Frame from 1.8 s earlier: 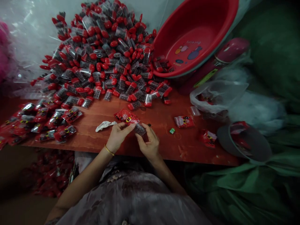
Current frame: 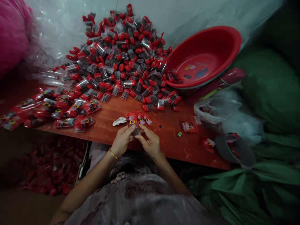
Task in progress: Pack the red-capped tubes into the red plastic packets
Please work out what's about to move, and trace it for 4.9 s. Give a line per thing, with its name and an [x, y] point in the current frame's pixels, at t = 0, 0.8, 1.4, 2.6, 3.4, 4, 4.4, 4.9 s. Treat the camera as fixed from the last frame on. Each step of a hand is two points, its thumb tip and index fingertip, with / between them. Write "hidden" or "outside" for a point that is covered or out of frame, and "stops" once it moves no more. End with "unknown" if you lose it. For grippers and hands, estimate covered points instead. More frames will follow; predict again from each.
red-capped tube: [136, 130] [120, 135] [126, 140] hidden hidden hidden hidden hidden
red plastic packet: [134, 124] [119, 128] [125, 134] [149, 139] hidden hidden hidden hidden
left hand: [137, 125]/[138, 127] [121, 134]/[125, 137] [129, 142]/[132, 143] [152, 140]/[149, 141] [114, 110]/[106, 98] [127, 124]/[126, 120] [147, 119]/[145, 114] [148, 117]/[148, 115]
right hand: [136, 135]/[137, 125] [121, 143]/[122, 131] [126, 149]/[128, 134] [145, 146]/[146, 130] [150, 111]/[147, 106] [149, 121]/[146, 118] [149, 122]/[146, 118] [154, 120]/[153, 111]

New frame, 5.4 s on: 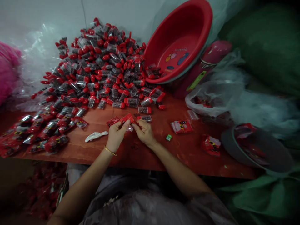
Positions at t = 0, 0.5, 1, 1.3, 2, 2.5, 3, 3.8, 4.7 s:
red-capped tube: [145, 118] [145, 118] [141, 119] [138, 128] [132, 145] [133, 144] [133, 142] [131, 142] [125, 140]
red plastic packet: [127, 120] [123, 126] [119, 128] [117, 129] [117, 136] [120, 133] [122, 135] [122, 134] [117, 134]
left hand: [129, 121]/[130, 120] [128, 125]/[124, 127] [119, 125]/[117, 129] [115, 124]/[115, 129] [117, 132]/[120, 136] [122, 134]/[124, 136] [127, 137]/[126, 135] [128, 136]/[129, 139] [124, 133]/[128, 137]
right hand: [132, 123]/[131, 127] [132, 126]/[128, 126] [143, 123]/[141, 118] [139, 130]/[140, 133] [133, 147]/[135, 151] [133, 146]/[135, 151] [133, 144]/[134, 148] [130, 143]/[130, 149] [125, 143]/[124, 147]

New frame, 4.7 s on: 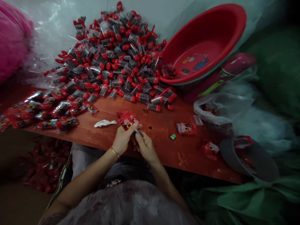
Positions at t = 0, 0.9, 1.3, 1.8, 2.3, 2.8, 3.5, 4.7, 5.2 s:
red plastic packet: [130, 124] [128, 126] [123, 125] [71, 114] [73, 127] stops
red plastic packet: hidden hidden hidden [139, 111] [141, 111] [137, 110] [139, 114] [143, 111] [145, 111]
left hand: [138, 124]/[139, 128] [134, 128]/[139, 130] [127, 127]/[129, 133] [67, 112]/[82, 111] [108, 122]/[106, 124] [124, 128]/[126, 124] [134, 118]/[132, 122] [138, 114]/[136, 106] [134, 114]/[136, 104]
right hand: [136, 133]/[134, 137] [131, 135]/[129, 134] [125, 134]/[125, 135] [139, 111]/[142, 107] [147, 123]/[148, 121] [142, 114]/[140, 114] [139, 117]/[140, 110] [150, 110]/[148, 118] [152, 110]/[150, 117]

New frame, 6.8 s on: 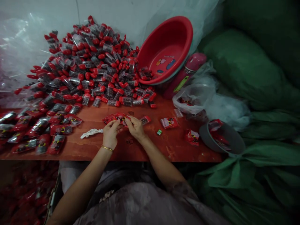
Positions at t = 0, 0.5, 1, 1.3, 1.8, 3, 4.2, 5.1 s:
red-capped tube: [145, 120] [145, 120] [143, 121] [145, 121] [145, 127] [131, 137] [118, 150] hidden
red plastic packet: [122, 121] [120, 122] [121, 125] [121, 126] [120, 125] [122, 127] [113, 143] [129, 148]
left hand: [122, 120]/[118, 122] [120, 123]/[118, 124] [117, 123]/[115, 127] [116, 124]/[116, 128] [114, 124]/[115, 127] [125, 135]/[125, 135] [117, 143]/[123, 148] [131, 159]/[130, 160]
right hand: [128, 118]/[127, 124] [124, 123]/[121, 124] [138, 120]/[146, 119] [140, 121]/[148, 117] [146, 130]/[144, 128] [131, 141]/[128, 138] [119, 154]/[119, 154] [134, 133]/[134, 132]

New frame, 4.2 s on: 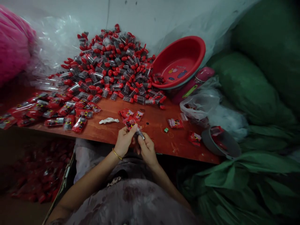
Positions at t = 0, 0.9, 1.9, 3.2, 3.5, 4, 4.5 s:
red plastic packet: [133, 128] [144, 134] [138, 127] hidden hidden hidden hidden
red-capped tube: hidden hidden hidden [148, 114] [150, 122] [150, 123] [143, 124]
left hand: [139, 126]/[140, 132] [146, 143]/[144, 144] [143, 122]/[141, 124] [119, 120]/[117, 117] [116, 119]/[117, 117] [151, 123]/[150, 124] [145, 127]/[145, 127]
right hand: [138, 136]/[136, 138] [153, 121]/[151, 121] [141, 137]/[141, 145] [146, 116]/[145, 111] [146, 124]/[155, 114] [145, 126]/[151, 116] [142, 129]/[144, 116]

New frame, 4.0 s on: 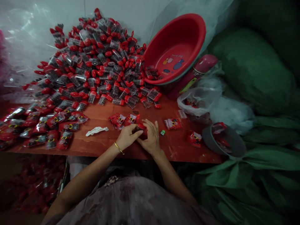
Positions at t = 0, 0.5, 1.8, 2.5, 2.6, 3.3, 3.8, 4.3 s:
red-capped tube: [142, 129] [135, 131] hidden [146, 125] [146, 125] [146, 128] [144, 139] [135, 141]
red plastic packet: [133, 119] [133, 119] [131, 118] [129, 131] [128, 131] [124, 129] [127, 130] [125, 133]
left hand: [143, 131]/[142, 131] [137, 135]/[137, 134] [122, 127]/[123, 124] [127, 130]/[125, 133] unknown
right hand: [137, 134]/[143, 122] [134, 138]/[135, 122] [132, 118]/[136, 115] [131, 129]/[129, 128] [131, 129]/[129, 132] [139, 128]/[144, 124] [145, 141]/[142, 139] [136, 144]/[133, 142]

